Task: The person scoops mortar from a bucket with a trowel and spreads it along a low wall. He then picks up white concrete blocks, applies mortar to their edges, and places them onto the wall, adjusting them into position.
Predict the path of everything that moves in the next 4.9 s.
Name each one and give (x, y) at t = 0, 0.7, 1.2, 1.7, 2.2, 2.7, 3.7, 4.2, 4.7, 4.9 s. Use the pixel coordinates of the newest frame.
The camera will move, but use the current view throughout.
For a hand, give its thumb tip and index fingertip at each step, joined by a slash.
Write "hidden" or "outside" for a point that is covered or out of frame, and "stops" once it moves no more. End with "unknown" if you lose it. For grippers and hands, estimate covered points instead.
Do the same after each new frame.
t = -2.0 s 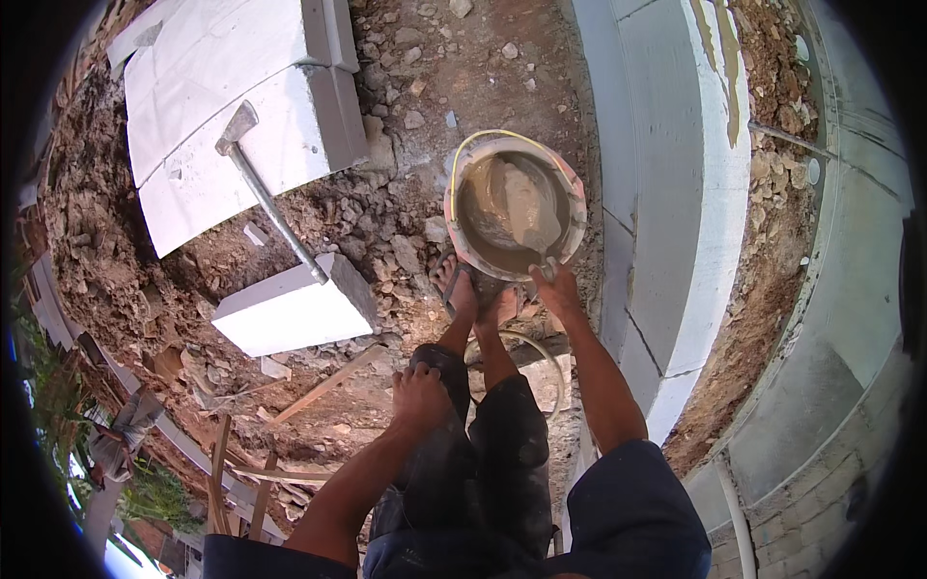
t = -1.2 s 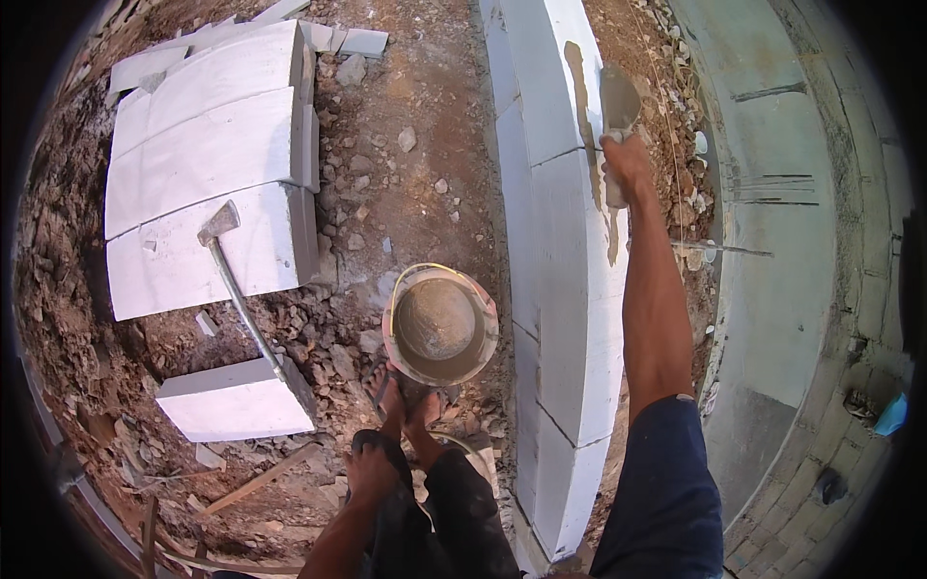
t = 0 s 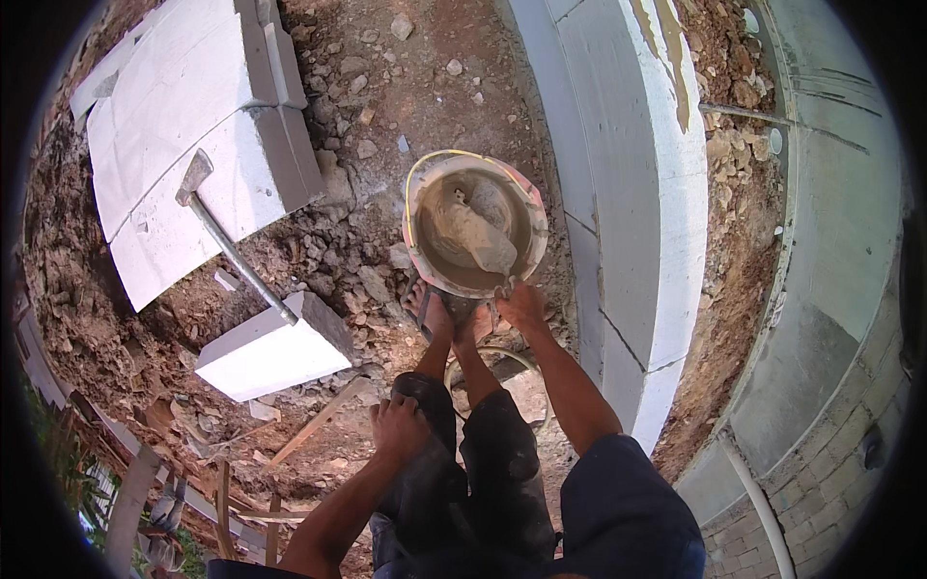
metal masonry trowel: (490, 249) (688, 155) (656, 280) (532, 223) (502, 236) (668, 234) (541, 313) (472, 227) (498, 296) (626, 314)
right hand: (494, 293)/(508, 289) (666, 216)/(679, 210) (597, 296)/(613, 299) (490, 272)/(516, 264) (499, 275)/(505, 271) (652, 312)/(647, 298) (506, 337)/(529, 333) (467, 267)/(479, 263) (522, 359)/(525, 337) (616, 393)/(623, 364)

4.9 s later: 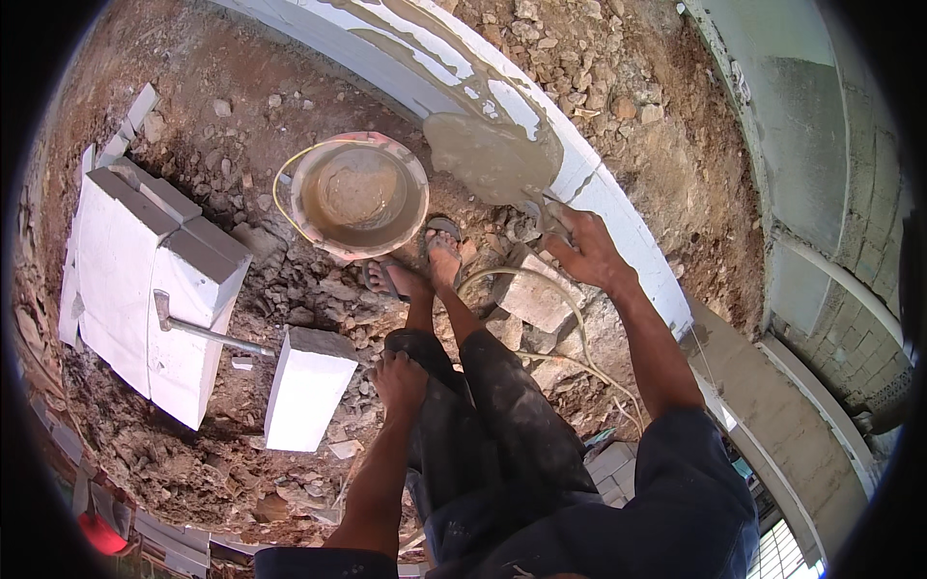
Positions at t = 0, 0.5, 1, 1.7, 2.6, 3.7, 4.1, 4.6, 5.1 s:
metal masonry trowel: (500, 168) (630, 258) (467, 241) (386, 211) (658, 284) (372, 182) (379, 216) (561, 270) (668, 325)
left hand: (411, 364)/(403, 357) (409, 369)/(398, 358) (404, 373)/(402, 371) (418, 386)/(416, 383) (392, 370)/(386, 365) (389, 395)/(383, 390) (387, 394)/(379, 388) (391, 372)/(381, 363) (396, 369)/(386, 359)
right hand: (547, 244)/(541, 213) (618, 299)/(629, 293) (435, 287)/(453, 271) (408, 236)/(423, 227) (653, 297)/(662, 293) (386, 234)/(389, 224) (411, 254)/(417, 244) (584, 320)/(586, 297) (655, 348)/(663, 348)

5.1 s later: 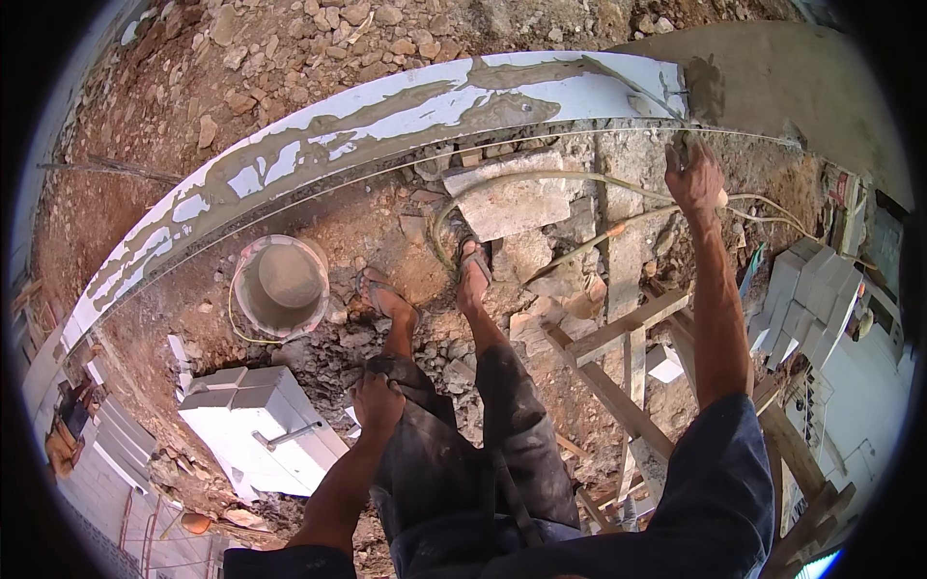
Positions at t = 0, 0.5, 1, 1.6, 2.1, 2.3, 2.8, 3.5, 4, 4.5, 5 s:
metal masonry trowel: (652, 101) (486, 233) (679, 146) (389, 256) (307, 279) (319, 286) (359, 272) (632, 66) (551, 51) (646, 106) (369, 271)
left hand: (392, 383)/(384, 380) (391, 393)/(383, 390) (384, 392)/(379, 390) (404, 402)/(401, 397) (404, 406)/(401, 401) (400, 402)/(398, 399) (377, 379)/(371, 373) (352, 350)/(346, 342) (339, 346)/(332, 339) (344, 366)/(342, 364) (386, 398)/(380, 389)
right hand: (665, 145)/(677, 135) (473, 272)/(489, 259) (713, 228)/(720, 207) (419, 301)/(432, 281) (329, 278)/(334, 266) (344, 283)/(351, 269) (381, 351)/(367, 331) (638, 42)/(605, 41) (553, 24)/(523, 35) (601, 151)/(623, 149) (402, 304)/(407, 282)

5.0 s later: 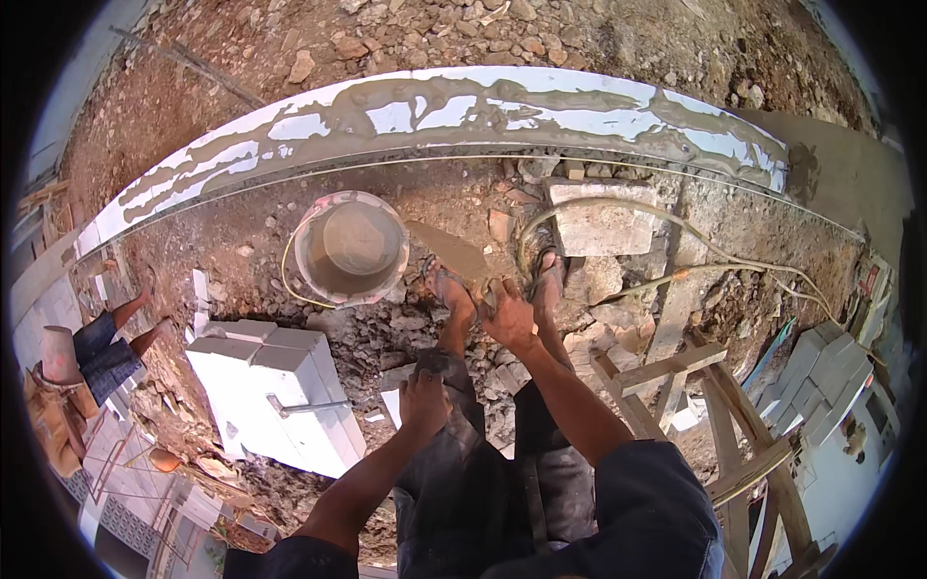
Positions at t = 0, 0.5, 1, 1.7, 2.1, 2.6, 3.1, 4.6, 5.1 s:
metal masonry trowel: (461, 258) (370, 240) (465, 255) (699, 125) (735, 148) (632, 180) (374, 236) (260, 116) (382, 232)
left hand: (443, 392)/(438, 382) (454, 406)/(451, 399) (453, 391)/(447, 384) (464, 384)/(455, 382) (464, 377)/(455, 377) (471, 385)/(461, 380) (474, 399)/(461, 384) (468, 381)/(460, 373) (461, 385)/(461, 380)
right hand: (487, 299)/(497, 279) (391, 255)/(401, 250) (519, 289)/(519, 268) (713, 149)/(718, 130) (733, 177)/(741, 161) (591, 213)/(611, 213) (411, 263)/(413, 253) (312, 163)/(325, 130) (411, 241)/(419, 230)

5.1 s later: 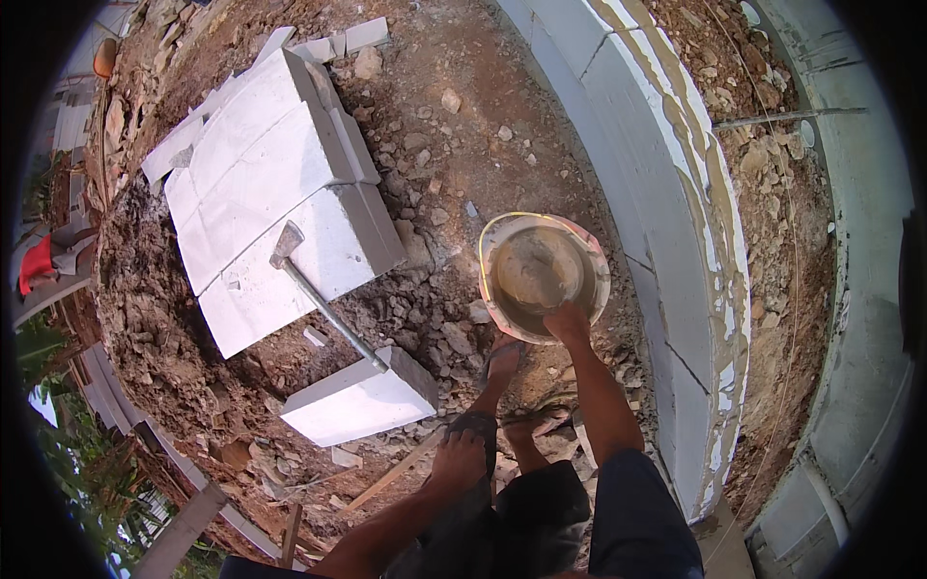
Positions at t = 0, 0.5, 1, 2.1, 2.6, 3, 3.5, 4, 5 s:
metal masonry trowel: (542, 282) (622, 51) outside (591, 287) (563, 285) (570, 311) (581, 310) (668, 469) (639, 459)
left hand: (479, 455)/(476, 447) (499, 451)/(495, 441) (531, 453)/(523, 431) (550, 445)/(537, 442) (527, 454)/(515, 446) (487, 455)/(479, 447) (463, 441)/(461, 430) (435, 472)/(449, 447) (465, 490)/(479, 467)
right hand: (552, 322)/(559, 321) (639, 146)/(630, 130) outside (624, 334)/(632, 317) (566, 341)/(578, 324) (519, 352)/(530, 339) (523, 329)/(525, 329) (599, 496)/(601, 465) (590, 490)/(605, 478)

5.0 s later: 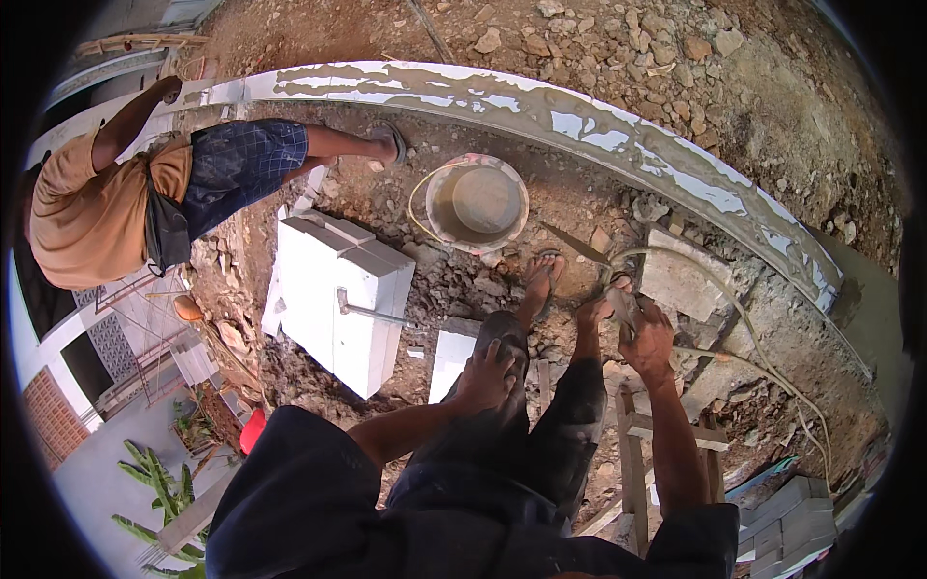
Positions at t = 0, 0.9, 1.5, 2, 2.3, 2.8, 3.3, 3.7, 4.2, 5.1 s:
metal masonry trowel: (588, 253) (483, 199) (506, 206) hidden hidden hidden hidden hidden hidden hidden
left hand: (511, 380)/(514, 355) (485, 371)/(491, 350) (469, 346)/(478, 323) (487, 220)/(488, 208) (563, 214)/(559, 199) (631, 249)/(623, 235) (782, 383)/(785, 362) (799, 448)/(805, 438) (819, 429)/(820, 418) (842, 487)/(847, 476)
right hand: (629, 327)/(636, 306) (508, 243)/(507, 231) (580, 366)/(585, 364) (614, 530)/(609, 541) (629, 576)/outside (649, 558)/(602, 562) (650, 549)/(612, 547) (646, 553)/(616, 546) (624, 542)/(596, 543) (722, 516)/(724, 515)

